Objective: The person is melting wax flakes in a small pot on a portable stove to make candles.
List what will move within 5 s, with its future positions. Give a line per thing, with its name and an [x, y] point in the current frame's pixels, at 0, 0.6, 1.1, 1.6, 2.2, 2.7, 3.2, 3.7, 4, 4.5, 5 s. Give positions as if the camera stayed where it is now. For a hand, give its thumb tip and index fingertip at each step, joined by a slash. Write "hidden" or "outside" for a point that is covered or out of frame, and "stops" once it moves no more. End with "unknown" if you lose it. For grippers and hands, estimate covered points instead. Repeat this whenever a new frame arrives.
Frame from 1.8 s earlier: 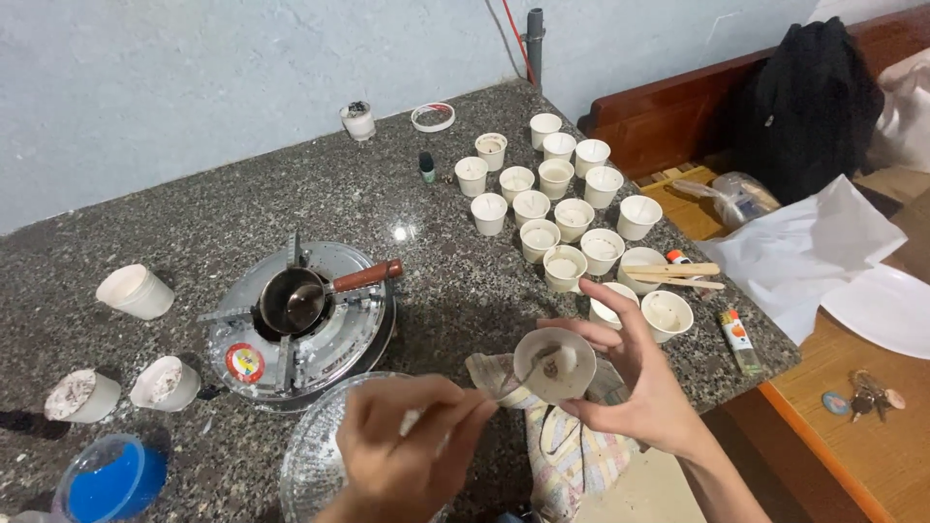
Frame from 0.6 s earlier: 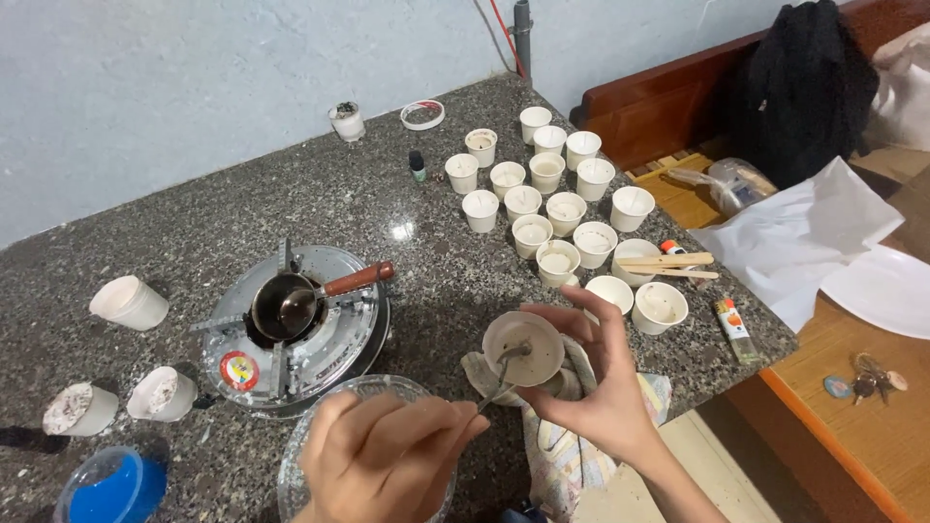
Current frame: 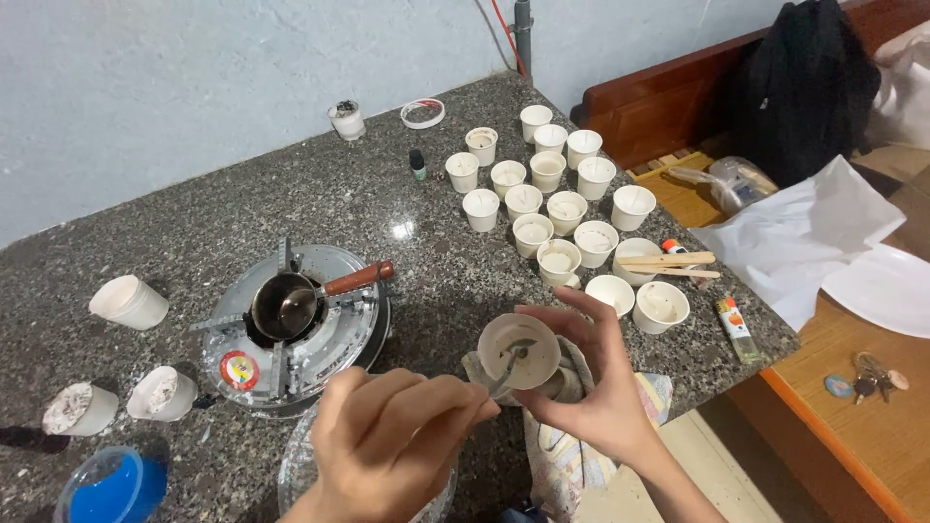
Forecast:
white paper cup with wick: [519, 352] [517, 337] [485, 292] stops
metal spoon: [497, 386] [448, 359] [252, 389] [66, 417] [259, 475] [275, 472] [223, 418] [202, 320] [223, 333] [185, 359] [285, 420]
clear plastic bowl of wax flakes: [363, 465] [363, 465] [363, 465] [363, 465] [363, 465] [354, 478] [345, 453] [352, 433] [368, 437] [362, 431] [344, 443]
left hand: [498, 402]/[473, 400] [430, 385]/[414, 390] [214, 436]/[235, 421] outside [229, 480]/[229, 486] [225, 473]/[239, 478] [172, 420]/[180, 431] [153, 317]/[166, 336] [217, 330]/[210, 346] [104, 369]/[123, 386] [248, 418]/[251, 431]
right hand: [519, 395]/[556, 294] [515, 380]/[550, 282] [474, 321]/[485, 238] [443, 305]/[454, 253] [399, 391]/[395, 393] [380, 396]/[377, 397] [377, 376]/[370, 377] [381, 352]/[376, 359] [397, 358]/[394, 359] [402, 361]/[390, 349] [384, 371]/[372, 357]

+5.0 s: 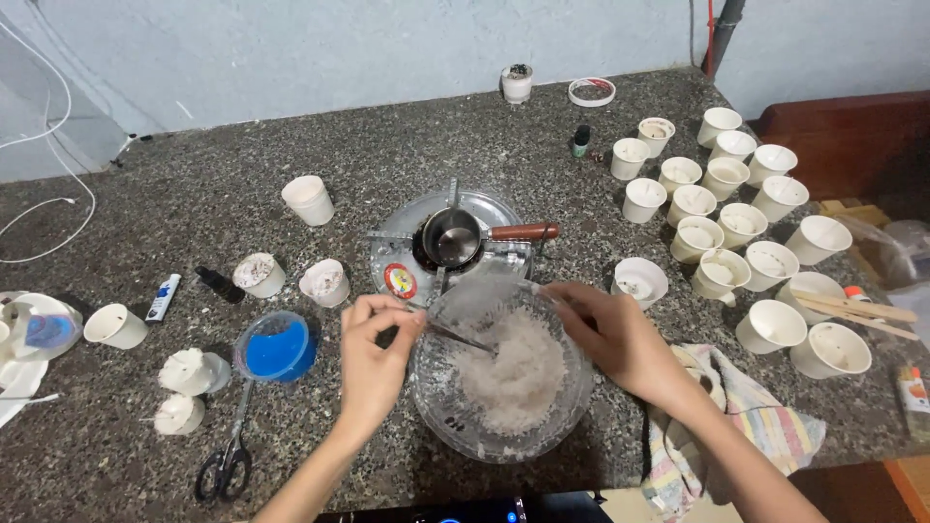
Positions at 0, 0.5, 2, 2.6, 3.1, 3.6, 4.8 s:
metal spoon: [450, 333] [443, 313] [403, 233] [435, 325] [433, 298] [393, 214] [422, 279]
clear plastic bowl of wax flakes: [501, 369] [504, 356] [508, 345] [500, 327] [502, 336] [506, 350] [505, 346]
left hand: [423, 320]/[421, 332] [402, 290]/[409, 309] [355, 219]/[356, 236] [407, 303]/[412, 321] [390, 277]/[399, 295] [351, 202]/[361, 222] [383, 270]/[385, 283]
right hand: [559, 316]/[543, 302] [565, 304]/[548, 290] [570, 295]/[555, 283] [570, 289]/[559, 262] [563, 294]/[548, 280] [571, 303]/[554, 291] [571, 299]/[554, 287]

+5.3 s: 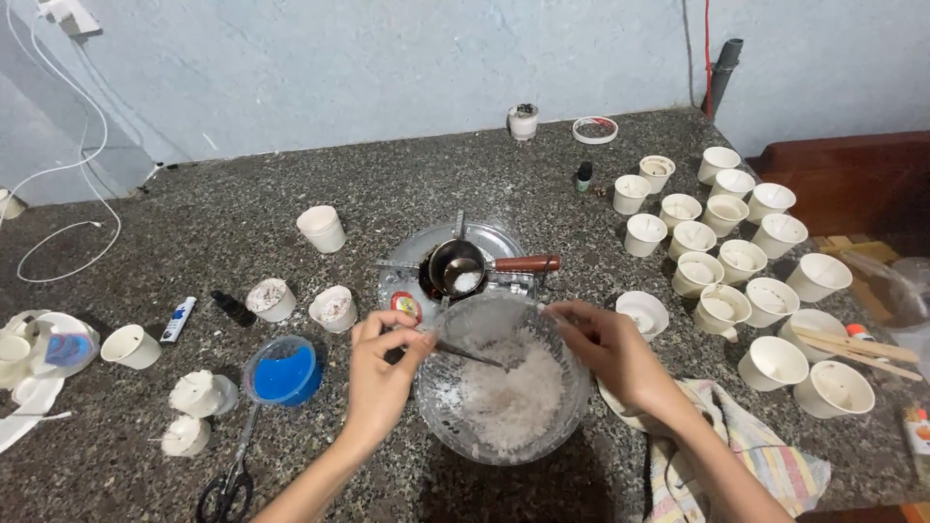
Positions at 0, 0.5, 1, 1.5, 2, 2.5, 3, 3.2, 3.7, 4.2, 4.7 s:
metal spoon: [462, 352] [457, 342] [426, 283] [408, 256] [409, 260] [435, 349] [462, 368] [459, 354] [492, 353] [532, 391] [428, 349]
clear plastic bowl of wax flakes: [503, 378] [506, 373] [506, 374] [511, 376] [509, 384] [498, 360] [501, 337] [498, 341] [500, 346] [495, 352] [508, 336]
left hand: [434, 337]/[434, 349] [422, 323]/[428, 331] [385, 270]/[397, 284] [388, 248]/[388, 261] [384, 257]/[387, 273] [415, 359]/[413, 358] [458, 405]/[445, 399] [443, 385]/[428, 380] [483, 351]/[468, 368] [522, 420]/[507, 426] [400, 345]/[398, 363]
right hand: [561, 332]/[546, 319] [567, 331]/[549, 316] [569, 330]/[554, 318] [573, 330]/[556, 318] [570, 340]/[555, 327] [565, 344]/[558, 327] [573, 349]/[579, 338] [572, 355]/[575, 342] [574, 363]/[575, 350] [565, 365]/[568, 346] [579, 353]/[577, 337]

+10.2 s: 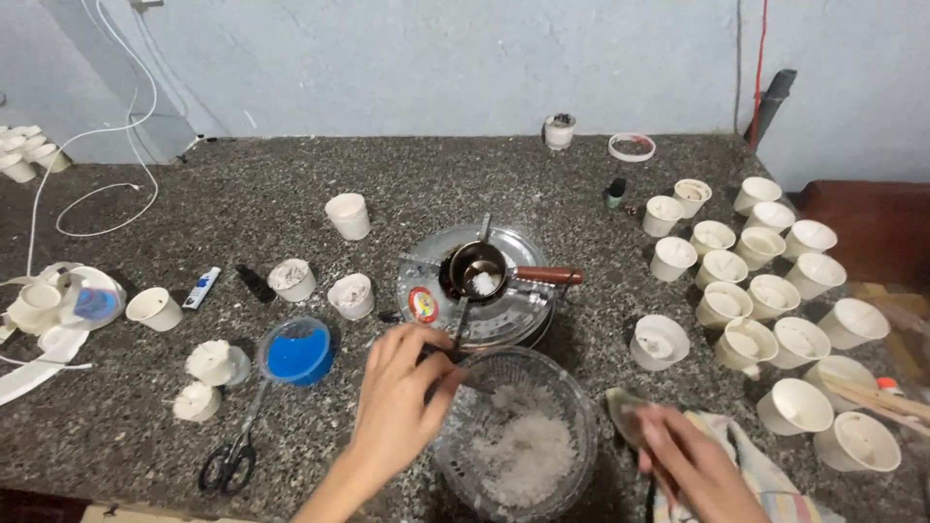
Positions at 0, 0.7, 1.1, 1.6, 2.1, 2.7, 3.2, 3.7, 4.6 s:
metal spoon: [468, 388] [464, 400] [447, 353] [432, 271] [414, 272] [441, 387] [450, 382] [435, 328] [418, 263]
clear plastic bowl of wax flakes: [514, 434] [510, 413] [515, 384] [520, 405] [520, 399] [509, 366] [512, 372] [518, 414] [519, 447]
left hand: [463, 378]/[454, 378] [436, 392]/[437, 408] [400, 348]/[405, 355] [411, 275]/[411, 290] [384, 278]/[386, 290] [408, 385]/[406, 396] [409, 378]/[420, 381] [387, 321]/[396, 329] [399, 266]/[395, 283]
right hand: [643, 430]/[621, 431] [575, 372]/[562, 362] [569, 338]/[551, 334] [569, 350]/[553, 340] [572, 348]/[553, 338] [570, 338]/[553, 315] [570, 339]/[555, 317] [568, 360]/[546, 351] [557, 389]/[562, 386]

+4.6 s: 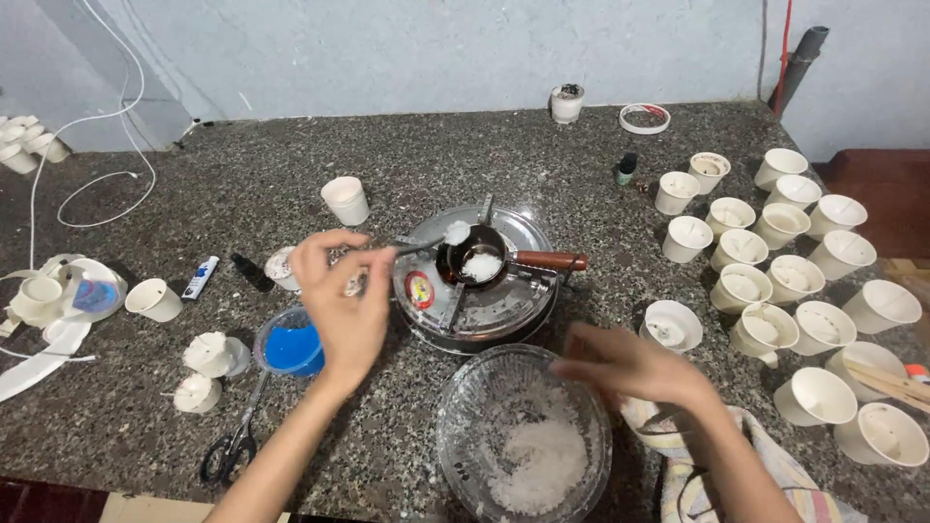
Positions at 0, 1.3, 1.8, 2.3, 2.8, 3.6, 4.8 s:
metal spoon: [411, 248] [467, 384] [460, 358] [424, 252] [446, 255] [461, 388] [442, 367]
clear plastic bowl of wax flakes: [523, 436] [512, 358] [519, 377] [511, 390] [512, 394] [519, 373] [514, 333]
left hand: [390, 252]/[387, 270] [428, 381]/[439, 390] [406, 357]/[416, 362] [378, 251]/[389, 263] [434, 258]/[425, 269] [429, 390]/[429, 383] [406, 370]/[411, 377]
right hand: [562, 377]/[568, 373] [579, 336]/[594, 354] [578, 342]/[599, 353] [565, 351]/[590, 361] [568, 351]/[590, 362] [578, 340]/[596, 351] [580, 319]/[594, 339]

